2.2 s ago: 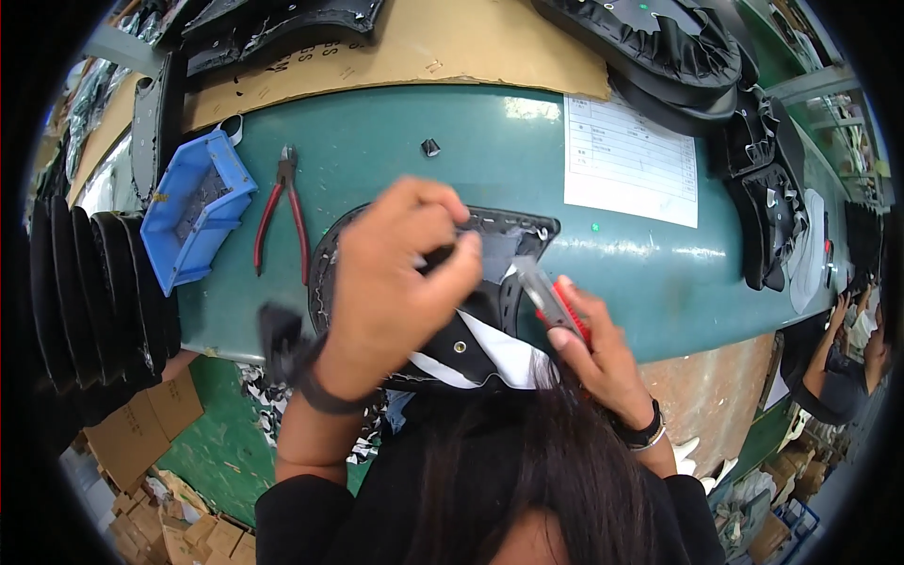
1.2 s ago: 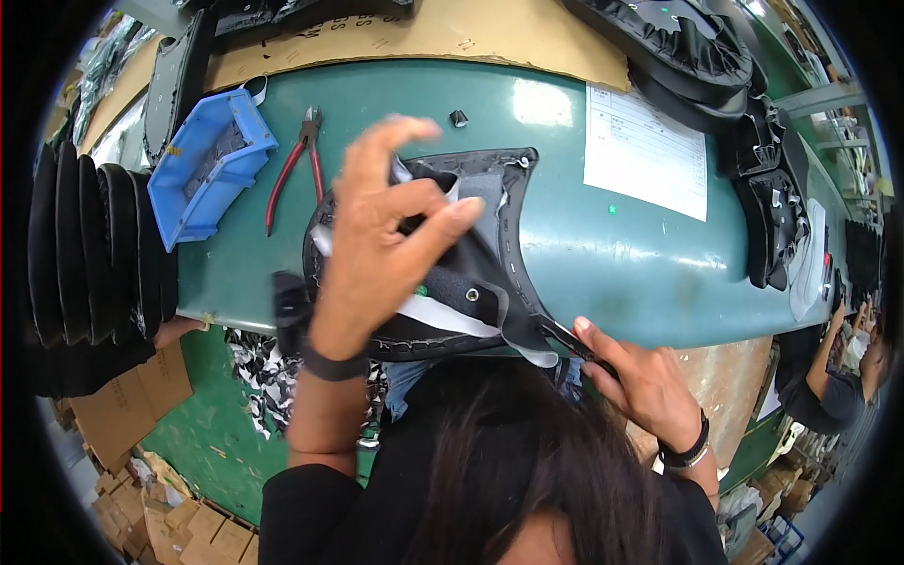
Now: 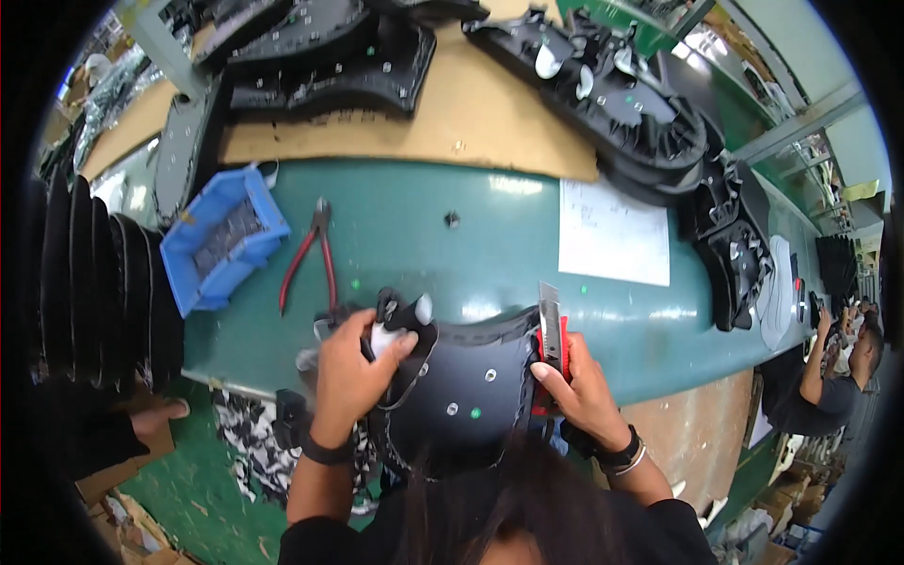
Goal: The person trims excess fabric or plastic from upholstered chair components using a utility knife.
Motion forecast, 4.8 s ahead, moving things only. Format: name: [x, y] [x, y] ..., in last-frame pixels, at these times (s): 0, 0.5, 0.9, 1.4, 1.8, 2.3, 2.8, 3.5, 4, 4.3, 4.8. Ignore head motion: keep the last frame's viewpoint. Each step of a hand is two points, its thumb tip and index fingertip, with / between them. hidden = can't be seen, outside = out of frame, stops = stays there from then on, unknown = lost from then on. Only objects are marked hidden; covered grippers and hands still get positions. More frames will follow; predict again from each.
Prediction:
red utility knife: [552, 346] [718, 136] [652, 173] [589, 358] [546, 360] [579, 402] [575, 420] [573, 410] [565, 400] [551, 320] [560, 362]
black chair cushion: [463, 393] outside outside outside hidden hidden hidden hidden hidden hidden hidden
black chair cushion: [638, 120] [638, 120] [561, 143] [500, 397] [470, 395] [478, 387] [485, 386] [479, 381] [472, 371] stops
black and white fabric offcut: [395, 328] [432, 359] hidden hidden hidden hidden hidden hidden hidden hidden hidden
left hand: [400, 337]/[379, 317] [401, 402]/[394, 383] [413, 356]/[408, 323] [489, 378]/[513, 335] [498, 405]/[505, 385] [527, 395]/[531, 383] [521, 387]/[479, 386] [487, 300]/[459, 326] [469, 280]/[457, 299] [468, 305]/[462, 305] [510, 310]/[484, 312]
right hand: [535, 366]/[549, 337] [699, 131]/[708, 127] [621, 186]/[631, 162] [584, 383]/[590, 355] [566, 379]/[528, 346] [601, 429]/[584, 387] [579, 451]/[578, 400] [571, 431]/[578, 383] [568, 424]/[575, 378] [568, 340]/[551, 298] [569, 390]/[566, 336]

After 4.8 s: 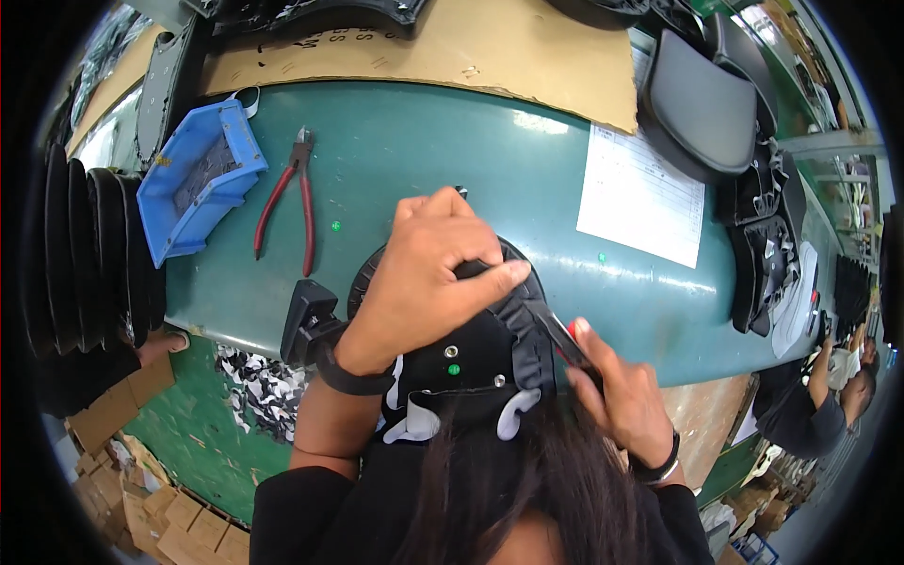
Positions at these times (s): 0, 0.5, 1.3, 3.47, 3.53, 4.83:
red utility knife: [565, 342] [559, 342] [583, 402] [559, 354] [565, 343] [626, 6]
black chair cushion: [459, 339] [452, 346] [459, 344] [431, 291] [429, 289] outside
black and white fabric offcut: hidden hidden hidden [457, 285] [441, 284] [423, 297]
left hand: [517, 277]/[485, 275] [463, 258]/[438, 283] [521, 332]/[468, 345] [458, 211]/[426, 222] [444, 239]/[410, 238] [411, 300]/[426, 265]
right hand: [569, 374]/[577, 315] [565, 378]/[564, 319] [579, 421]/[591, 378] [556, 379]/[570, 332] [565, 368]/[576, 320] [603, 27]/outside

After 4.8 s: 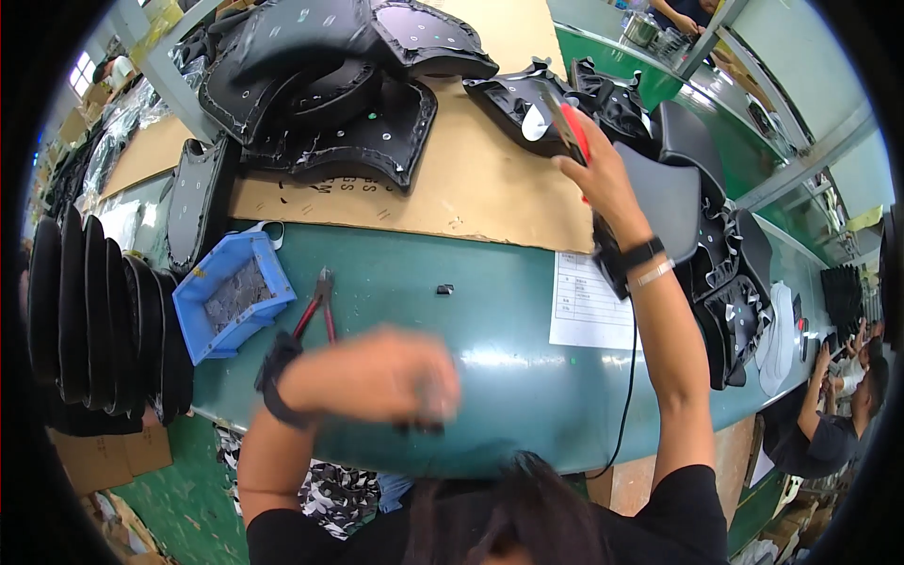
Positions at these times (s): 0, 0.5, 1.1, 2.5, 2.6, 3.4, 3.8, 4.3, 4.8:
red utility knife: [569, 130] [531, 384] [585, 427] [567, 486] [569, 466] [566, 421] [554, 429] [540, 387] [562, 421]
black chair cushion: [520, 107] [495, 308] [495, 443] [493, 433] [483, 433] [456, 417] [452, 406] [453, 409] [447, 402]
black and white fabric offcut: [427, 403] [400, 456] hidden hidden hidden hidden hidden hidden hidden
left hand: [418, 405]/[427, 379] [411, 329]/[401, 286] [512, 454]/[526, 430] [498, 399]/[473, 416] [492, 383]/[471, 404] [514, 402]/[490, 400] [463, 363]/[432, 369] [492, 367]/[469, 373] [519, 427]/[493, 421]
right hand: [552, 154]/[563, 117] [508, 400]/[511, 360] [580, 446]/[591, 404] [575, 513]/[572, 470] [573, 490]/[567, 447] [569, 446]/[569, 401] [553, 449]/[559, 407] [550, 414]/[541, 368] [567, 447]/[561, 404]

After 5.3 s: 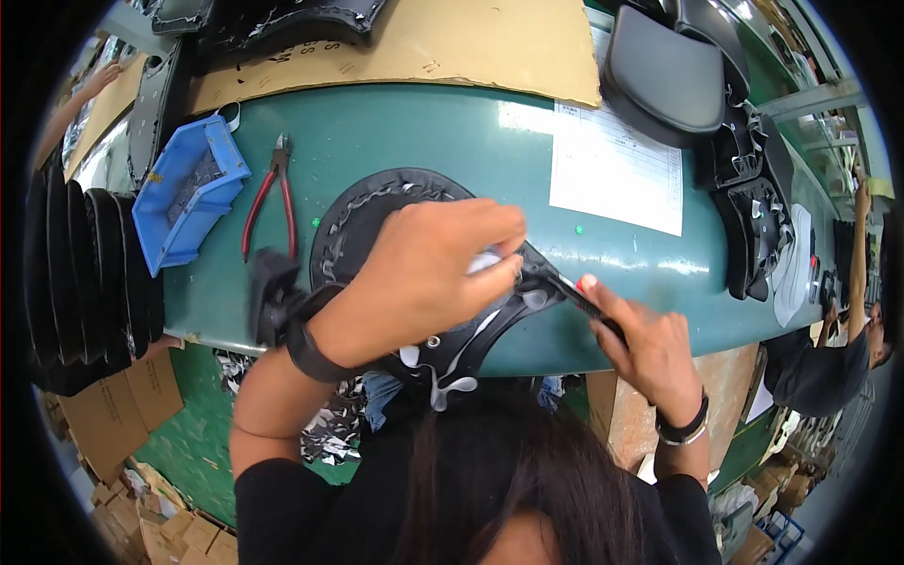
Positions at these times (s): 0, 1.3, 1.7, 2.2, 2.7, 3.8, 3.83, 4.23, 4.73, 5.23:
red utility knife: [590, 308] [558, 283] [570, 326] [567, 330] [557, 271] [605, 277] [591, 269] [678, 182] [668, 182] [623, 281]
black chair cushion: [424, 275] [434, 285] [416, 267] [412, 267] [408, 262] [433, 264] [433, 264] [380, 83] [179, 17] [179, 17]
black chair cushion: [665, 76] [665, 76] [665, 76] [665, 76] [665, 76] [665, 76] [665, 76] [665, 76] [668, 84] [475, 292]
black and white fabric offcut: hidden hidden [484, 269] [510, 297] [455, 254] [287, 425] [268, 409] hidden hidden hidden
left hand: [530, 283]/[493, 281] [512, 238]/[481, 246] [495, 210]/[475, 234] [508, 285]/[474, 285] [485, 216]/[449, 242] [247, 416]/[268, 393] [253, 352]/[268, 334] [264, 39]/[300, 42] [392, 19]/[416, 27] [386, 257]/[386, 245]
right hand: [595, 329]/[586, 278] [552, 314]/[560, 259] [576, 349]/[562, 299] [564, 356]/[564, 304] [564, 308]/[565, 251] [559, 304]/[576, 280] [552, 288]/[568, 268] [655, 177]/[664, 153] [655, 198]/[665, 170] [602, 299]/[609, 273]

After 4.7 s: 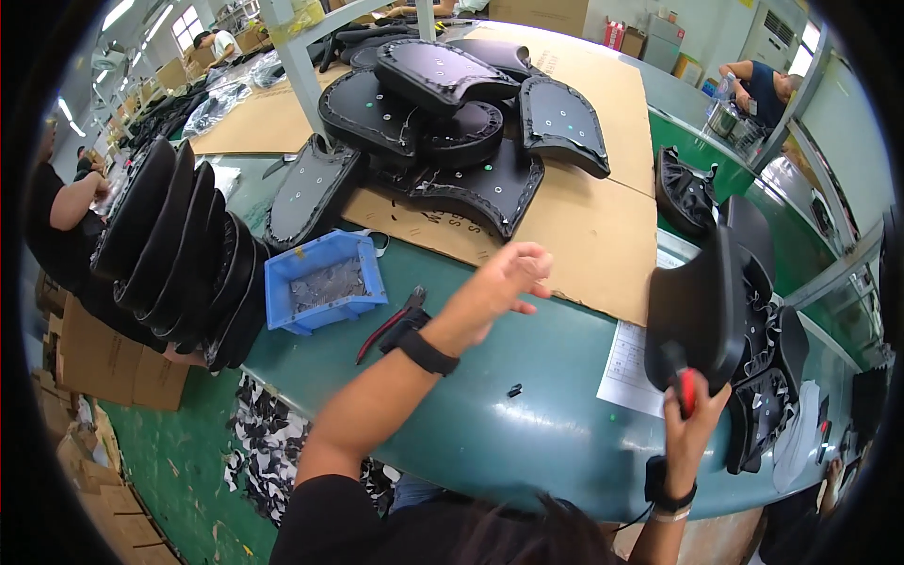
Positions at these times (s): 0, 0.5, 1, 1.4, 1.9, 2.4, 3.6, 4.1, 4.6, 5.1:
red utility knife: [684, 384] [635, 455] [592, 465] [612, 510] [603, 498] [592, 521] [578, 440] [581, 481] [587, 488] [594, 489]
black chair cushion: [695, 314] [530, 445] [533, 455] [538, 446] [537, 455] [565, 444] [518, 446] [519, 454] [504, 451] [508, 437]
left hand: [534, 250]/[541, 250] [472, 405]/[474, 397] [528, 478]/[549, 459] [522, 479]/[547, 459] [560, 481]/[539, 476] [566, 432]/[549, 441] [546, 416]/[527, 417] [554, 449]/[538, 439] [553, 479]/[537, 464] [573, 442]/[558, 439]
right hand: [671, 396]/[682, 376] [617, 466]/[626, 449] [592, 487]/[593, 445] [610, 528]/[602, 491] [602, 519]/[609, 479] [583, 543]/[601, 504] [593, 475]/[585, 437] [576, 508]/[590, 469] [592, 505]/[587, 465] [596, 506]/[600, 470]

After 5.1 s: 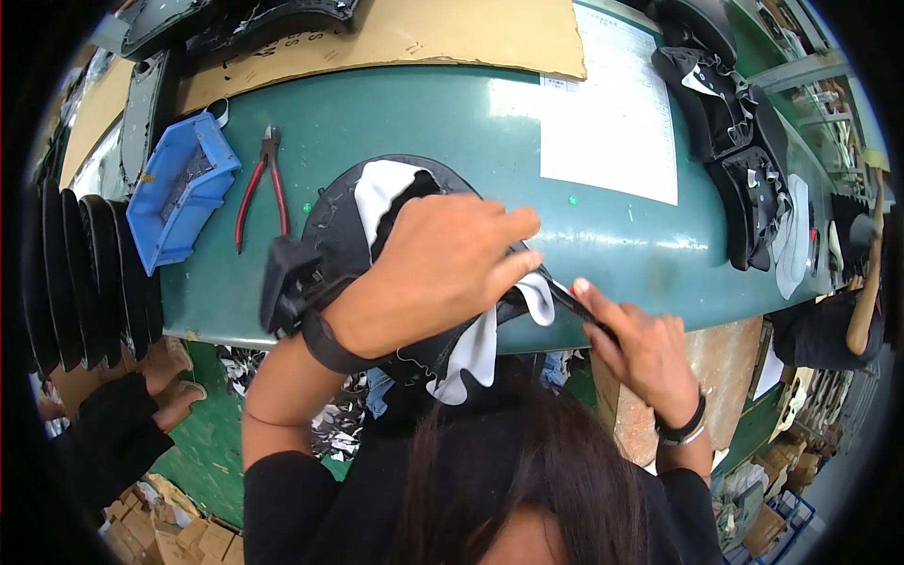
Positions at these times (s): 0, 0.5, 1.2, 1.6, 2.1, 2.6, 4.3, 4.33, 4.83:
red utility knife: [582, 311] [548, 285] [543, 251] [547, 339] [535, 319] [541, 316] [518, 300] [520, 296] [555, 299]
black chair cushion: [417, 268] [421, 266] [410, 262] [400, 264] [391, 262] [381, 259] [402, 268] [402, 268] [409, 275]
black and white fabric offcut: hidden [478, 261] [463, 287] [449, 259] [402, 254] [430, 257] [369, 155] [380, 162] [373, 240]
left hand: [531, 249]/[508, 250] [498, 167]/[471, 186] [496, 222]/[471, 224] [468, 174]/[429, 197] [472, 309]/[446, 297] [421, 242]/[385, 237] [372, 114]/[373, 146] [378, 117]/[376, 147] [485, 252]/[476, 238]
right hand: [592, 333]/[583, 282] [544, 314]/[562, 265] [545, 275]/[550, 225] [538, 360]/[525, 304] [554, 349]/[524, 299] [559, 347]/[551, 302] [521, 331]/[541, 267] [523, 335]/[543, 271] [542, 325]/[573, 269]

